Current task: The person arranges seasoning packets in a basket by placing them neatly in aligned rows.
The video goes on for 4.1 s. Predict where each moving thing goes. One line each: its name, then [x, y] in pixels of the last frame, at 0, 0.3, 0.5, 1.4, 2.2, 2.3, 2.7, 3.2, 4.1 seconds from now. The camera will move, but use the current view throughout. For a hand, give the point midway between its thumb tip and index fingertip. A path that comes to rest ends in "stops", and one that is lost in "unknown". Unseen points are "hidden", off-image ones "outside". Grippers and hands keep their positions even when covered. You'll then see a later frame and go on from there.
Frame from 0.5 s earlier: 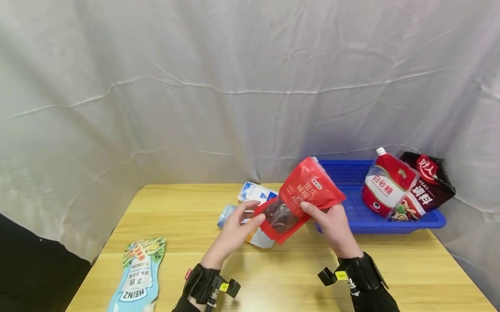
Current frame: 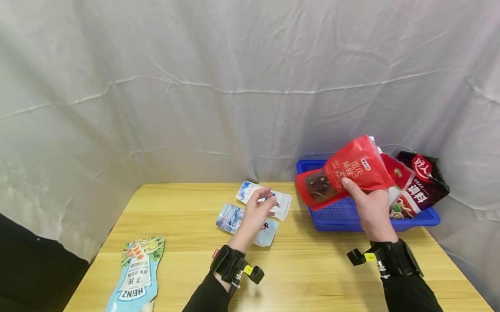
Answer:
red pouch of dried chilies: [345, 174] [362, 168] [364, 168] [366, 179] [368, 180] [368, 181] stops
left hand: [275, 194] [290, 196] [300, 201] [312, 205] stops
right hand: [352, 172] [365, 166] [368, 166] [371, 177] [371, 179] [371, 179] [376, 176] [385, 174] [373, 184]

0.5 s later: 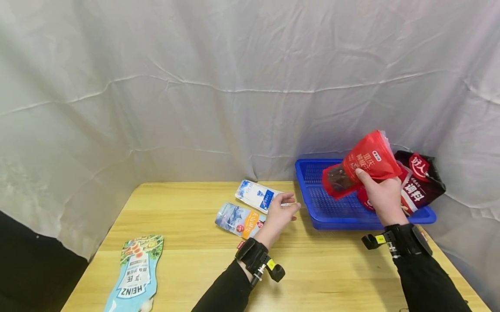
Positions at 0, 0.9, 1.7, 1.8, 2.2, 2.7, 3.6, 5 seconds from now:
red pouch of dried chilies: [362, 166] [364, 178] [365, 179] stops
left hand: [298, 199] [310, 203] stops
right hand: [366, 165] [368, 176] [368, 178] [369, 178] [373, 175] [383, 173] [371, 183] [349, 201]

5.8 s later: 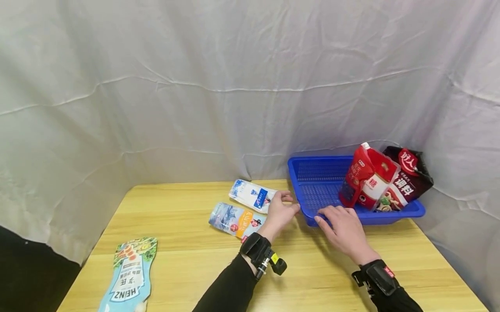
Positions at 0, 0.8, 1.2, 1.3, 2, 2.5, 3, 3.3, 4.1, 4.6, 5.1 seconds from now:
light blue salt packet with orange band: [240, 223] [240, 223] [240, 223] [242, 223] [242, 223] [241, 226] [238, 226] [234, 222] [239, 206] [249, 202] [257, 203]
left hand: [296, 198] [226, 187] [213, 205] [215, 209] [226, 214] [223, 211] [218, 208] [215, 205] [217, 193] [225, 191] [233, 193]
right hand: [318, 215] [317, 216] [318, 216] [317, 216] [317, 216] [317, 216] [316, 205] [307, 200] [281, 191] [270, 199] [274, 200]

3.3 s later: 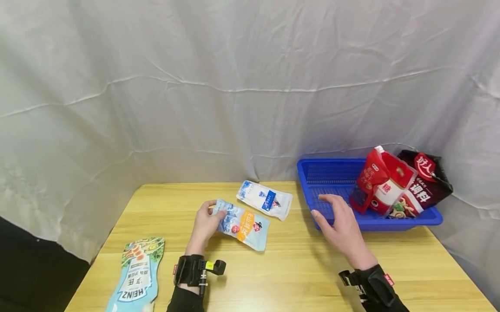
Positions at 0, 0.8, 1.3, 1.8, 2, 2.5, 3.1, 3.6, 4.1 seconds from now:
light blue salt packet with orange band: [241, 224] [248, 209] [258, 205] [266, 206] [268, 205] [271, 213] [268, 225] [266, 224] [267, 214]
left hand: [223, 206] [225, 194] [233, 193] [242, 195] [244, 196] [251, 206] [263, 224] [261, 224] [257, 214]
right hand: [318, 204] [291, 194] [279, 202] [283, 203] [285, 201] [288, 202] [281, 210] [278, 209] [284, 201]

